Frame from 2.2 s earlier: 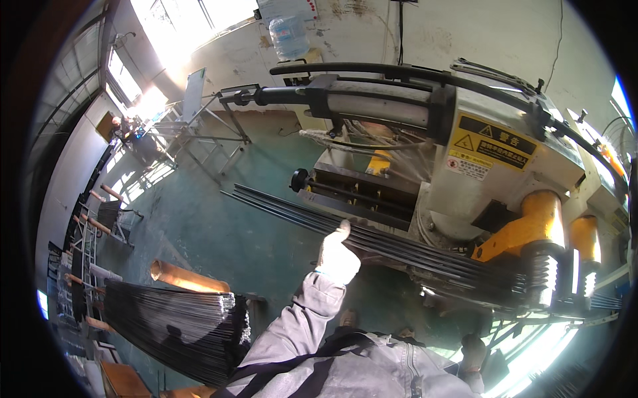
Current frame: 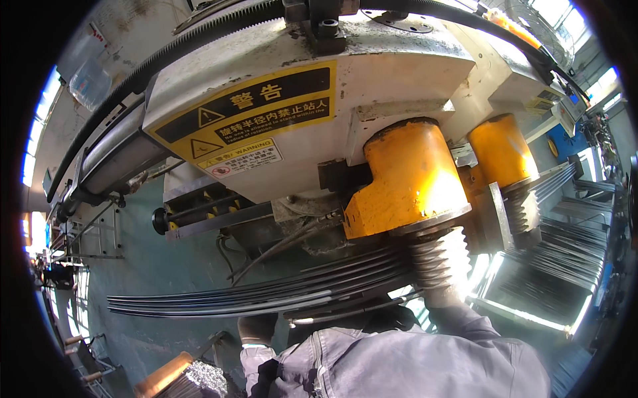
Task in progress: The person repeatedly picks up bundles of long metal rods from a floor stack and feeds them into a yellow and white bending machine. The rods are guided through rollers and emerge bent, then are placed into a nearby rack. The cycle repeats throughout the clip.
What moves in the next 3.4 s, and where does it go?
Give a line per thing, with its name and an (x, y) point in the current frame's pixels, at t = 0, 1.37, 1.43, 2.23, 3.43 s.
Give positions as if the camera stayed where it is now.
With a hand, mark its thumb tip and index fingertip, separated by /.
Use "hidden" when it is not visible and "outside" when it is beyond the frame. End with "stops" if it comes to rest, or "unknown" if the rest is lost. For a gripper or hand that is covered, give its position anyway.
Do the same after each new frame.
bundle of long dark metal rods: (364, 274) (328, 227) (324, 228) (404, 280) (427, 263)
left hand: (270, 310)/(265, 303) (170, 297)/(182, 291) (166, 301)/(174, 286) unknown
right hand: (420, 280)/(424, 278) (451, 271)/(448, 261) (459, 265)/(455, 254) (468, 214)/(472, 194) (485, 207)/(475, 192)

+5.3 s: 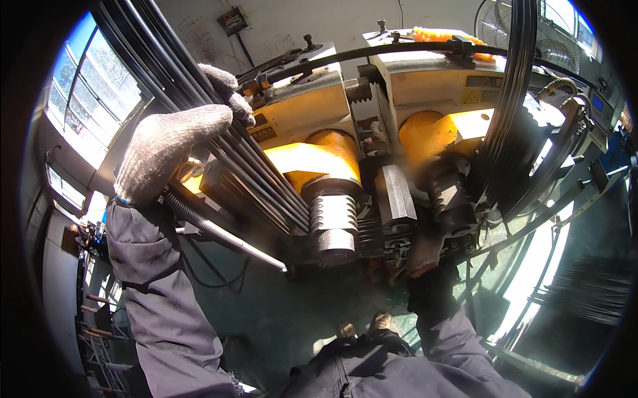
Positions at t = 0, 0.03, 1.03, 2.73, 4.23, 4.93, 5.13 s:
bundle of long dark metal rods: (367, 237) (367, 237) (338, 359) hidden hidden hidden hidden
left hand: (207, 127)/(222, 113) (206, 126)/(222, 114) (190, 382)/(174, 366) unknown
right hand: (413, 212)/(412, 204) (413, 212)/(411, 205) (431, 289)/(432, 277) unknown

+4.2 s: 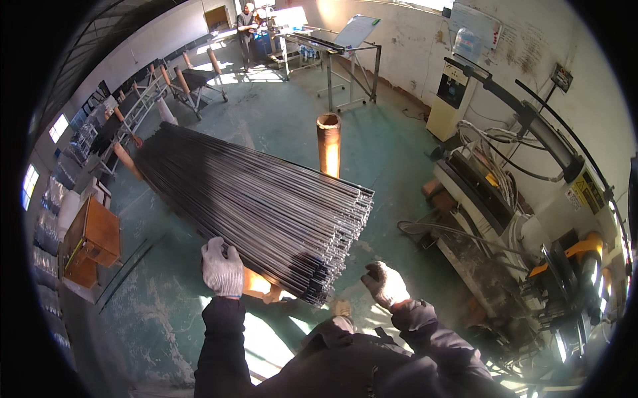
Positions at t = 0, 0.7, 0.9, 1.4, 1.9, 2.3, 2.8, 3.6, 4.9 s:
bundle of long dark metal rods: hidden hidden hidden (262, 163) (261, 163) (254, 173) (326, 220) (442, 270) (573, 279)
left hand: (227, 249)/(220, 241) (220, 258)/(216, 256) (220, 261)/(215, 259) (227, 256)/(224, 256) (300, 243)/(297, 240) (302, 241)/(302, 241) (316, 211)/(320, 213) (411, 235)/(410, 241) (508, 157)/(512, 162)
right hand: (364, 279)/(369, 268) (334, 200)/(343, 190) (337, 196)/(341, 195) (333, 195)/(339, 192) (326, 193)/(333, 197) (319, 200)/(321, 209) (442, 311)/(451, 302) (515, 337)/(516, 333) (581, 322)/(577, 316)

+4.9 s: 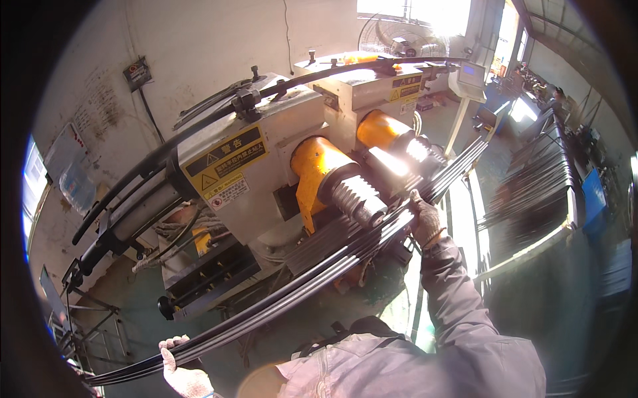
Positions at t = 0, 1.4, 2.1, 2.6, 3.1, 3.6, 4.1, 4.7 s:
bundle of long dark metal rods: (354, 251) (315, 253) (312, 255) (325, 256) (285, 270) (266, 280) (310, 259) (346, 287)
left hand: (160, 350)/(166, 342) (223, 294)/(222, 315) (206, 300)/(204, 319) (245, 284)/(257, 275) (170, 339)/(176, 348) (130, 357)/(133, 348) (127, 358)/(133, 349) (262, 344)/(263, 337)
right hand: (418, 192)/(407, 198) (381, 197)/(378, 195) (397, 194)/(384, 199) (403, 212)/(397, 215) (413, 279)/(411, 285) (404, 317)/(406, 317) (398, 318)/(397, 321) (402, 286)/(402, 284)

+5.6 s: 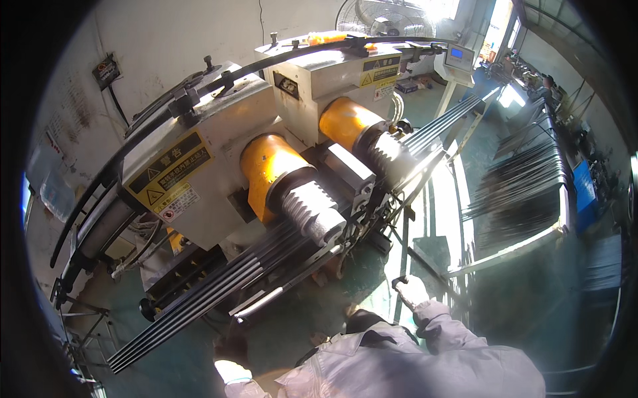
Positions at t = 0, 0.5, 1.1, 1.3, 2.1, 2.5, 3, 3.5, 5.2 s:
bundle of long dark metal rods: (284, 244) (264, 246) (301, 211) (305, 210) (253, 222) (251, 222) (313, 212) (310, 212) (349, 224)
left hand: (215, 339)/(221, 337) (145, 331)/(162, 335) (69, 225)/(72, 210) (76, 160)/(77, 146) (224, 47)/(223, 61) (234, 47)/(231, 64) (228, 44)/(230, 57) (225, 82)/(226, 83) (291, 131)/(267, 96)
right hand: (394, 284)/(397, 283) (368, 193)/(360, 192) (348, 177)/(344, 169) (349, 175)/(346, 162) (355, 178)/(350, 166) (355, 177)/(350, 166) (354, 174)/(350, 164) (346, 187)/(343, 174) (376, 184)/(358, 188)

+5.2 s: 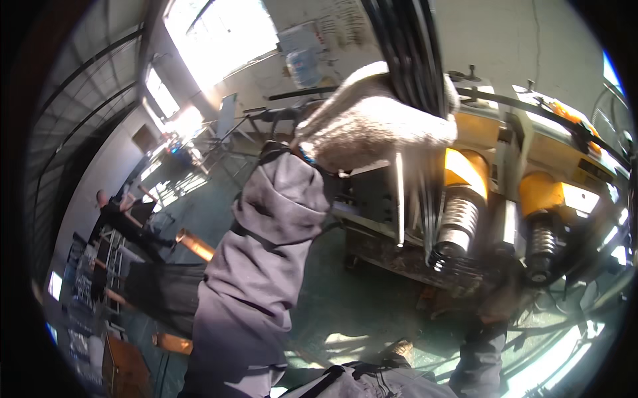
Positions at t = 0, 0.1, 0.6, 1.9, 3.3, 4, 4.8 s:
bundle of long dark metal rods: (474, 274) (452, 302) (331, 395) hidden hidden hidden hidden
left hand: (447, 137)/(450, 113) (397, 213)/(404, 185) (184, 389)/(175, 379) unknown
right hand: (516, 268)/(504, 257) (514, 291)/(505, 282) (423, 328)/(423, 317) unknown

